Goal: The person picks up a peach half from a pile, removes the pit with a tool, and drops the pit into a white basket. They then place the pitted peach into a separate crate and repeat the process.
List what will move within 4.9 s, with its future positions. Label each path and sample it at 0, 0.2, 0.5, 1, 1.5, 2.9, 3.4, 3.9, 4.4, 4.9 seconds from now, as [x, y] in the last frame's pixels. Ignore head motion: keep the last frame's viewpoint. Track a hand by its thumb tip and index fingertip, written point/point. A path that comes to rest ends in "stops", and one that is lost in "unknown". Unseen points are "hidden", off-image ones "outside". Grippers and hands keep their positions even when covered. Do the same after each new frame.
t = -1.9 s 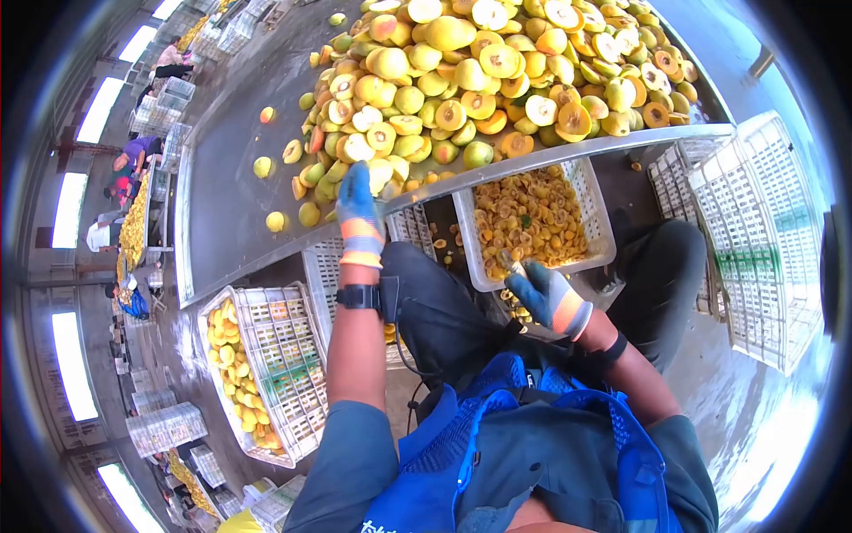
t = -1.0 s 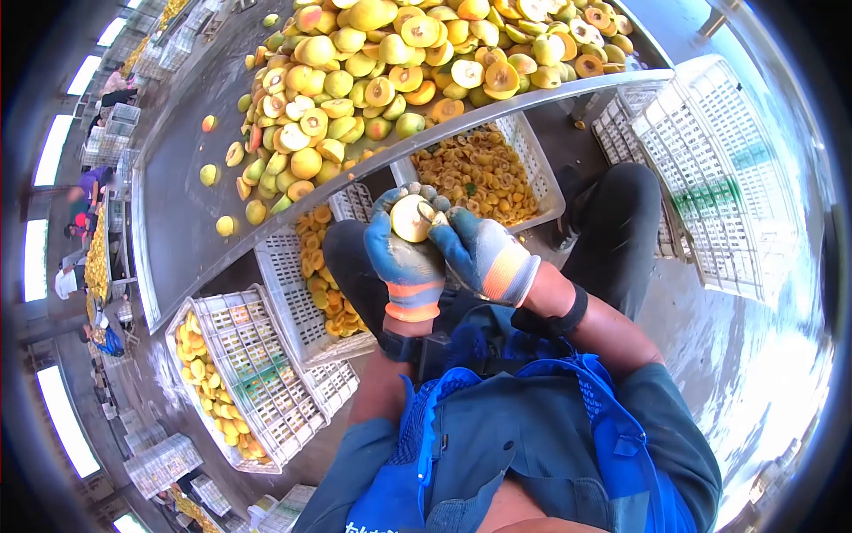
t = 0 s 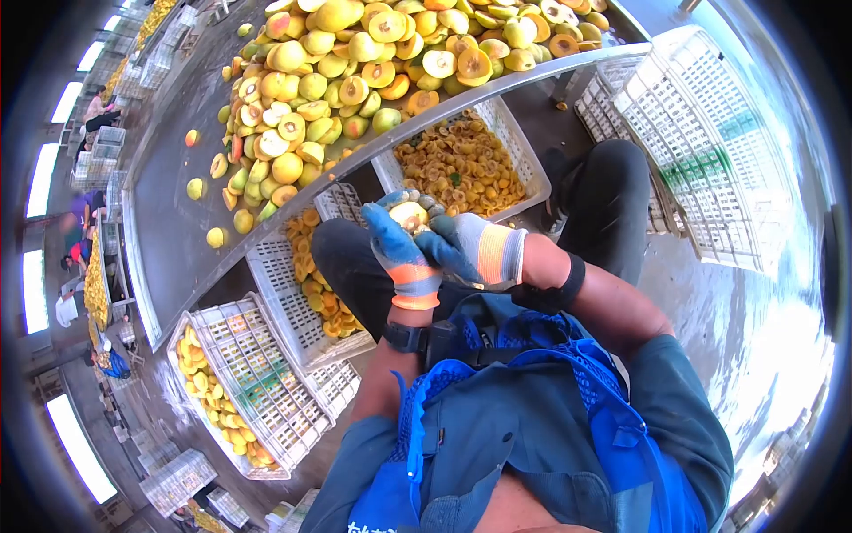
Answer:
metal pitting tool: [422, 229] [425, 229] [428, 229] [434, 228] [471, 211] [424, 193] [431, 224] [450, 225] [466, 216] [417, 168]
yellow peach half: [407, 216] [412, 218] [425, 215] [323, 236] hidden hidden hidden hidden hidden hidden
pale yellow peach half: [438, 63] [438, 63] [438, 63] [438, 63] [438, 63] [408, 189] [422, 208] hidden hidden hidden
greenish peach half: [386, 121] [386, 121] [386, 121] [386, 121] [386, 121] [386, 121] [386, 121] [386, 121] [386, 112] [368, 161]
left hand: [363, 205]/[404, 199] [364, 205]/[407, 201] [383, 192]/[421, 202] [334, 214]/[320, 215] [428, 77]/[413, 70] [374, 170]/[409, 166] [375, 179]/[422, 188] [288, 231]/[274, 230] [398, 111]/[369, 110] [332, 157]/[362, 132]
right hand: [423, 241]/[431, 249] [424, 238]/[433, 263] [435, 230]/[445, 263] [437, 237]/[447, 250] [468, 229]/[476, 215] [428, 206]/[421, 185] [437, 225]/[447, 253] [451, 238]/[464, 240] [466, 226]/[478, 213] [418, 180]/[426, 183]

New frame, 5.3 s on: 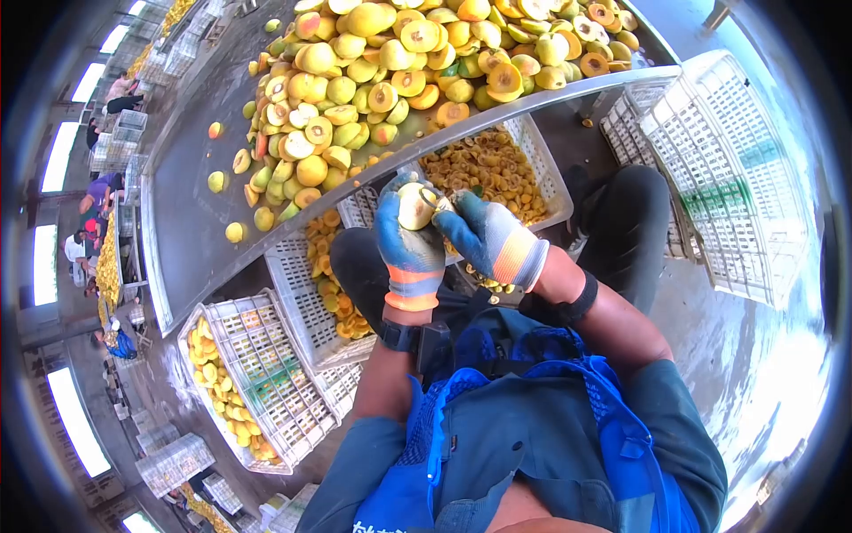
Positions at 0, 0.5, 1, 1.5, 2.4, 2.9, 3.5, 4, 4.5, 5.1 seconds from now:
metal pitting tool: [438, 203] [438, 220] [444, 228] [449, 232] [448, 234] [444, 243] [472, 232] [483, 222] [429, 174] [431, 221]
greenish peach half: [414, 205] [420, 216] [433, 218] [438, 222] [447, 222] [444, 231] hidden hidden hidden hidden
yellow peach half: [382, 97] [382, 97] [382, 97] [382, 97] [382, 97] [382, 97] [382, 97] [385, 95] [397, 169] [415, 215]
left hand: [386, 197]/[411, 178] [396, 197]/[415, 191] [394, 198]/[427, 195] [394, 213]/[427, 200] [411, 203]/[446, 202] [408, 212]/[443, 211] [277, 248]/[267, 244] [396, 95]/[373, 90] [366, 158]/[390, 144] [373, 204]/[409, 189]
right hand: [441, 218]/[453, 219] [441, 237]/[440, 223] [446, 243]/[450, 240] [450, 243]/[452, 237] [453, 239]/[467, 271] [444, 256]/[447, 268] [466, 243]/[481, 241] [479, 234]/[488, 227] [436, 196]/[444, 189] [431, 236]/[436, 237]

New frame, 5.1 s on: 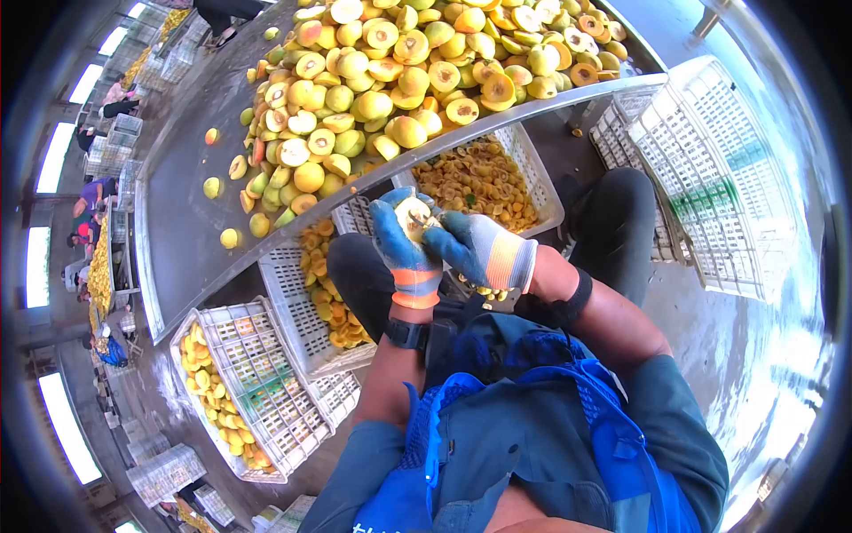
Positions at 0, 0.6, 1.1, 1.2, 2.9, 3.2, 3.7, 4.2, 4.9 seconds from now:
metal pitting tool: [429, 223] [437, 229] [438, 234] [438, 234] [460, 251] [466, 234] [477, 209] [440, 204] [442, 226]
yellow peach half: [413, 217] [425, 221] [428, 227] [428, 228] [381, 243] hidden hidden hidden hidden
large yellow peach half: [406, 132] [406, 132] [406, 132] [406, 132] [406, 132] [406, 132] [396, 121] [412, 196] [428, 213]
left hand: [373, 206]/[407, 193] [392, 209]/[419, 202] [394, 217]/[421, 210] [395, 218]/[419, 210] [393, 234]/[379, 230] [324, 217]/[311, 210] [402, 134]/[379, 115] [384, 201]/[394, 175] [393, 205]/[416, 193]
right hand: [430, 236]/[433, 239] [437, 243]/[436, 238] [439, 250]/[444, 254] [438, 252]/[444, 255] [460, 232]/[455, 266] [461, 242]/[472, 245] [472, 221]/[478, 223] [440, 219]/[451, 221] [443, 235]/[438, 229]

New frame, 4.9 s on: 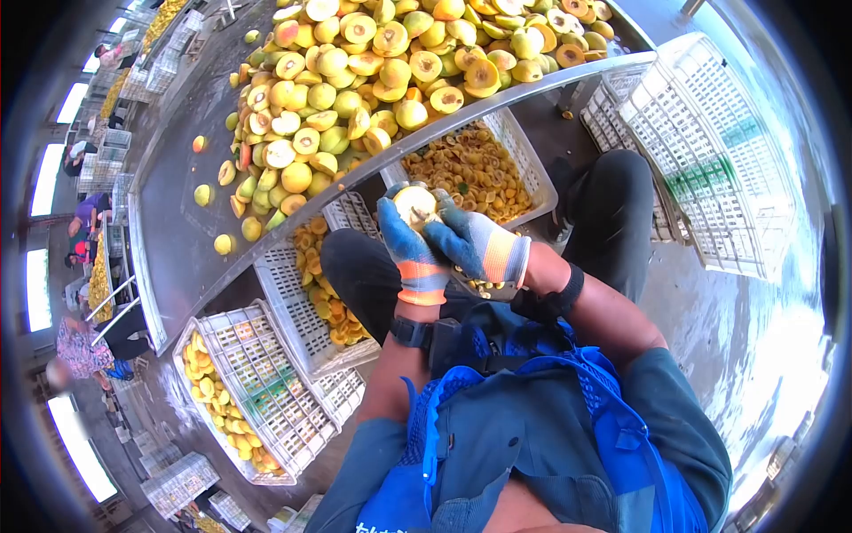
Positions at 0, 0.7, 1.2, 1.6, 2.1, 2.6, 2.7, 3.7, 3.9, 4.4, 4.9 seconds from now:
metal pitting tool: [430, 219] [431, 230] [460, 231] [464, 223] [450, 193] [426, 203] [428, 209] [435, 223] [434, 229] [437, 239] [448, 257]
large yellow peach half: [414, 207] [430, 215] hidden hidden hidden hidden hidden hidden hidden hidden hidden
yellow peach half: [377, 140] [377, 140] [377, 140] [377, 140] [376, 122] [407, 206] [409, 210] [423, 217] [424, 224] [430, 226] [434, 224]
left hand: [379, 200]/[403, 186] [395, 210]/[425, 197] [290, 238]/[271, 236] [367, 108]/[350, 117] [391, 124]/[358, 114] [374, 195]/[397, 178] [380, 200]/[400, 185] [392, 204]/[419, 198] [391, 200]/[424, 201] [390, 202]/[429, 208] [404, 196]/[435, 210]
right hand: [431, 228]/[427, 222] [440, 236]/[451, 267] [455, 240]/[465, 242] [460, 234]/[470, 234] [448, 209]/[453, 212] [430, 216]/[436, 217] [431, 224]/[438, 223] [436, 236]/[436, 235] [438, 240]/[440, 243] [441, 247]/[454, 272] [442, 242]/[453, 274]

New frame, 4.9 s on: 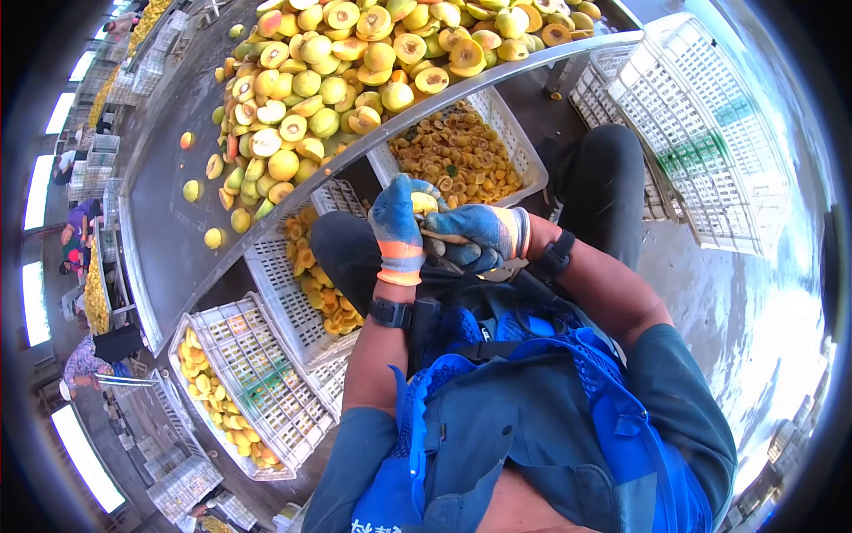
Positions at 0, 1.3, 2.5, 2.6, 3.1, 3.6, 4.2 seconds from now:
metal pitting tool: [437, 235] [448, 163] [460, 92] [465, 100] [444, 159] [425, 189] [424, 198]
yellow peach half: [363, 120] [363, 120] [428, 91] [418, 110] [420, 170] [407, 187] [409, 197]
left hand: [390, 174]/[422, 188] [368, 117]/[353, 115] [432, 101]/[413, 86] [422, 113]/[408, 103] [404, 163]/[422, 144] [381, 177]/[402, 159] [384, 190]/[402, 174]
right hand: [430, 219]/[442, 252] [443, 177]/[451, 179] [446, 109]/[447, 98] [448, 116]/[449, 101] [438, 178]/[436, 159] [437, 199]/[435, 192] [431, 210]/[435, 208]

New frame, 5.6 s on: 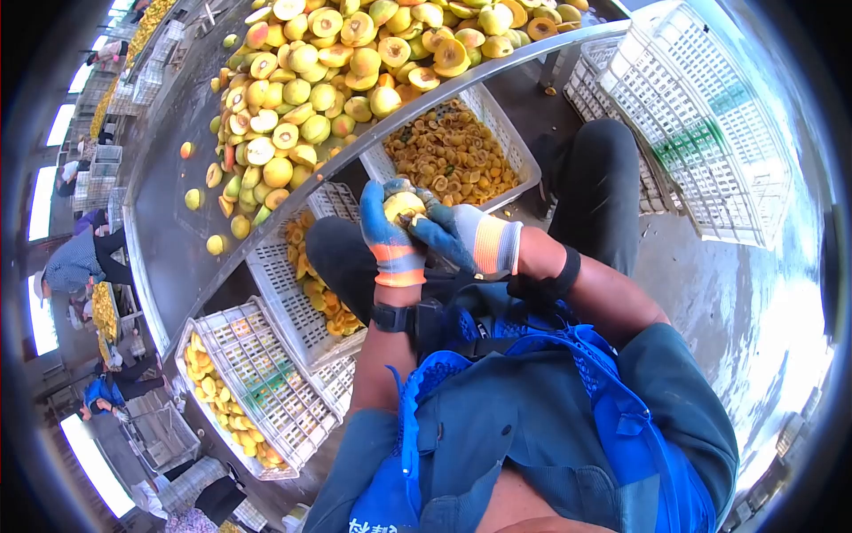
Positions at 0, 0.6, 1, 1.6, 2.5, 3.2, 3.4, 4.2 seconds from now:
metal pitting tool: [411, 219] [413, 226] [424, 221] [435, 216] [355, 177] [386, 197] [384, 194] [401, 198]
yellow peach half: [302, 155] [302, 155] [302, 155] [302, 155] [334, 178] [375, 193] [374, 187] [390, 191]
left hand: [369, 184]/[398, 186] [368, 194]/[401, 195] [385, 180]/[412, 191] [259, 223]/[246, 221] [295, 179]/[322, 151] [349, 186]/[369, 177] [348, 186]/[369, 175] [364, 188]/[382, 177]
right hand: [419, 226]/[423, 230] [416, 233]/[425, 244] [415, 224]/[433, 253] [436, 231]/[452, 223] [361, 192]/[374, 186] [387, 208]/[383, 181] [389, 205]/[380, 195] [401, 205]/[401, 212]

